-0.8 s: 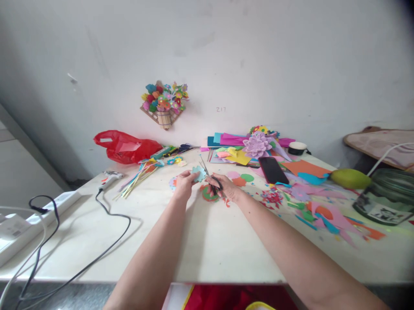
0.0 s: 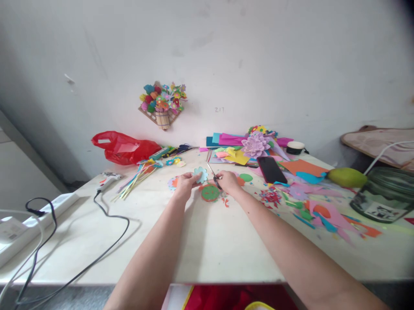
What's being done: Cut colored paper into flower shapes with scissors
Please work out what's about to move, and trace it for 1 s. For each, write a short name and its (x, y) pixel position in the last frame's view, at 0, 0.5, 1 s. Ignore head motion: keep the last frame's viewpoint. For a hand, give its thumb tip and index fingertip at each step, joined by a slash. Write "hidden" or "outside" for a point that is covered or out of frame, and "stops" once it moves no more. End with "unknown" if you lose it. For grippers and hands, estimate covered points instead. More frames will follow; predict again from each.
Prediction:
black-handled scissors: (215, 177) (212, 189) (214, 188)
right hand: (209, 181)/(213, 180) (216, 190)/(213, 187) (215, 176)/(211, 175)

